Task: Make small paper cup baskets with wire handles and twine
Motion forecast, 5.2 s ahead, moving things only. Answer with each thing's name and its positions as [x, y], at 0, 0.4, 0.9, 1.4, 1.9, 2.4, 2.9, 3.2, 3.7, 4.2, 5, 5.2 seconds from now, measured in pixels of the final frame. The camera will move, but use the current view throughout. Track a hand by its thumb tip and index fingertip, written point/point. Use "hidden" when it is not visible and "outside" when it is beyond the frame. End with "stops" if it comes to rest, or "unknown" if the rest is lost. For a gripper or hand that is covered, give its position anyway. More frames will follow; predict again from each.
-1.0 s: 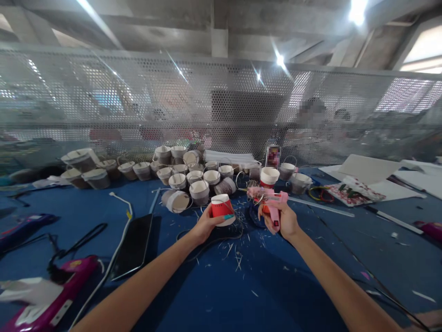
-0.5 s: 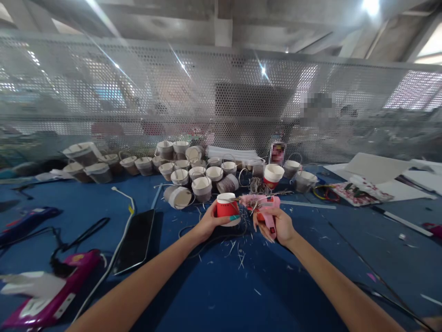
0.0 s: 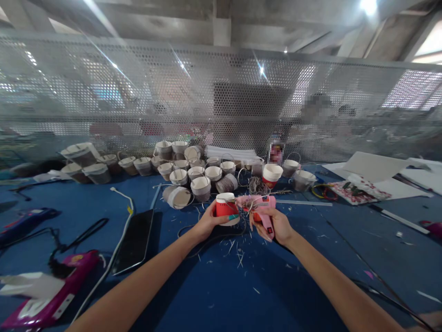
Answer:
right hand: [259, 210]/[253, 223] [259, 209]/[253, 222] [260, 208]/[253, 221] [259, 208]/[254, 221] [260, 208]/[256, 223] [260, 209]/[256, 224] [261, 208]/[257, 224] [261, 208]/[259, 224] [263, 207]/[261, 223] [264, 206]/[263, 220] stops

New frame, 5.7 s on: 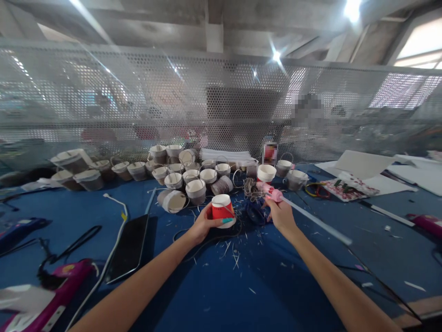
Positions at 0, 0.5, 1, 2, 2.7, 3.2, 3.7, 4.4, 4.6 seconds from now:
red paper cup: [223, 211] [223, 210] [225, 213] [229, 214] [230, 215] [232, 218] [235, 221] [237, 224] [237, 224]
pink hot glue gun: [273, 195] [295, 207] [303, 214] stops
strand of twine: [219, 240] [219, 240] [219, 240] [246, 232] [247, 229] [249, 221] [250, 216] stops
left hand: [224, 222]/[224, 203] [225, 219]/[223, 203] [231, 225]/[227, 205] [233, 227]/[230, 206] [233, 228]/[231, 207] [233, 232]/[233, 208] [234, 235]/[235, 210] [237, 242]/[237, 211] [237, 243]/[238, 211]
right hand: [265, 198]/[263, 200] [293, 203]/[309, 196] [237, 220]/[239, 210] [258, 199]/[260, 213] [257, 199]/[261, 210] [254, 199]/[256, 209] [253, 200]/[254, 210] [252, 201]/[252, 212] [251, 201]/[251, 212]

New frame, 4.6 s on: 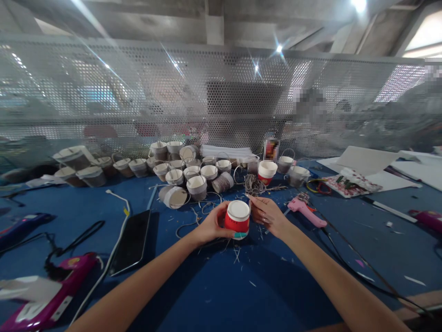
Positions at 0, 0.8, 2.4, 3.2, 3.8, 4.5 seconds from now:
red paper cup: [238, 219] [225, 209] [220, 207] stops
pink hot glue gun: [304, 209] [304, 209] hidden [262, 204] [255, 209] [255, 210]
strand of twine: [251, 212] [244, 218] [221, 241] stops
left hand: [237, 237]/[238, 207] [225, 216]/[229, 204] [220, 214]/[223, 202] [222, 215]/[224, 201] [228, 218]/[224, 200] [227, 219]/[224, 200]
right hand: [251, 197]/[251, 208] [261, 190]/[257, 196] unknown

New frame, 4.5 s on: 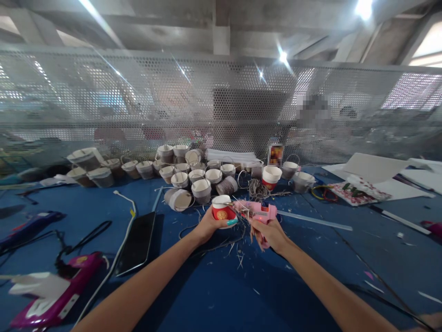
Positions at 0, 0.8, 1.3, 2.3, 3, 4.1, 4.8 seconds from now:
red paper cup: [224, 210] [224, 210] [225, 212] [225, 213] [228, 214] [234, 220] [237, 222]
pink hot glue gun: [260, 215] [264, 212] [264, 212] [299, 207] [303, 213] stops
strand of twine: [225, 244] [225, 244] [225, 244] [225, 244] [225, 244] [252, 220] [253, 218]
left hand: [232, 223]/[228, 204] [232, 224]/[230, 206] [233, 227]/[231, 207] [231, 225]/[231, 207] [233, 226]/[231, 207] [235, 234]/[237, 211] [235, 237]/[240, 212]
right hand: [248, 217]/[255, 233] [251, 213]/[258, 230] [251, 212]/[259, 230] [293, 207]/[308, 201] [241, 218]/[243, 226] [253, 207]/[256, 219] [251, 208]/[255, 219]

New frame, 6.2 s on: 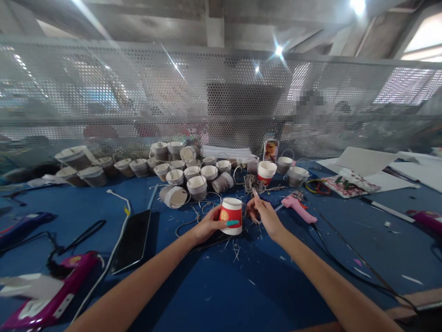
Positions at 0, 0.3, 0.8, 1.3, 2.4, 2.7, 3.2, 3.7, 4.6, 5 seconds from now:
red paper cup: [231, 216] [229, 210] [218, 205] [215, 203] [214, 203] [213, 202] [220, 206] [224, 211] [228, 214] [230, 215]
strand of twine: [248, 214] [242, 221] [223, 231] [223, 231] [223, 231] [223, 231] [223, 231] [223, 231] [246, 215] [247, 214]
left hand: [230, 225]/[234, 208] [235, 219]/[228, 203] [224, 212]/[209, 196] [222, 209]/[208, 196] [223, 209]/[206, 197] [224, 209]/[207, 197] [227, 212]/[217, 197] [230, 221]/[224, 201] [227, 222]/[231, 205] [228, 223]/[234, 206]
right hand: [254, 196]/[249, 210] [257, 199]/[255, 195] [249, 224]/[244, 221] [240, 231]/[237, 235] [231, 232]/[222, 211] [230, 232]/[225, 208] [249, 214]/[251, 195] [240, 213]/[244, 202] [254, 203]/[250, 222] [248, 201]/[252, 214]

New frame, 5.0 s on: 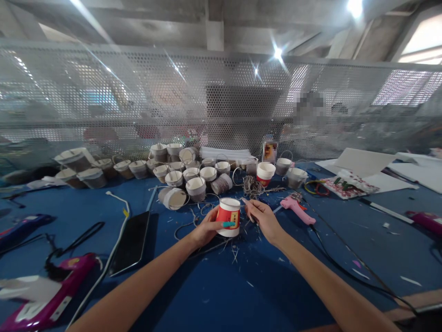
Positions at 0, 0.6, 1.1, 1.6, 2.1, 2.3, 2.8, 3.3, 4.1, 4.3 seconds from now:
red paper cup: [229, 217] [232, 220] [231, 218] [220, 208] [219, 207] [218, 205] [222, 208] stops
pink hot glue gun: [295, 207] [295, 207] [295, 207] [295, 207] [288, 197] [280, 190] [255, 209] stops
strand of twine: [245, 216] [247, 216] [247, 216] [219, 239] stops
left hand: [226, 225]/[232, 208] [227, 229]/[234, 208] [226, 226]/[235, 209] [218, 216]/[223, 203] [222, 218]/[221, 202] [222, 216]/[220, 202] [225, 220]/[223, 202] stops
right hand: [247, 203]/[251, 216] [246, 203]/[250, 215] [254, 199]/[250, 210] [274, 203]/[286, 195] [285, 201]/[297, 199] [276, 195]/[277, 199] [256, 209]/[251, 217] stops

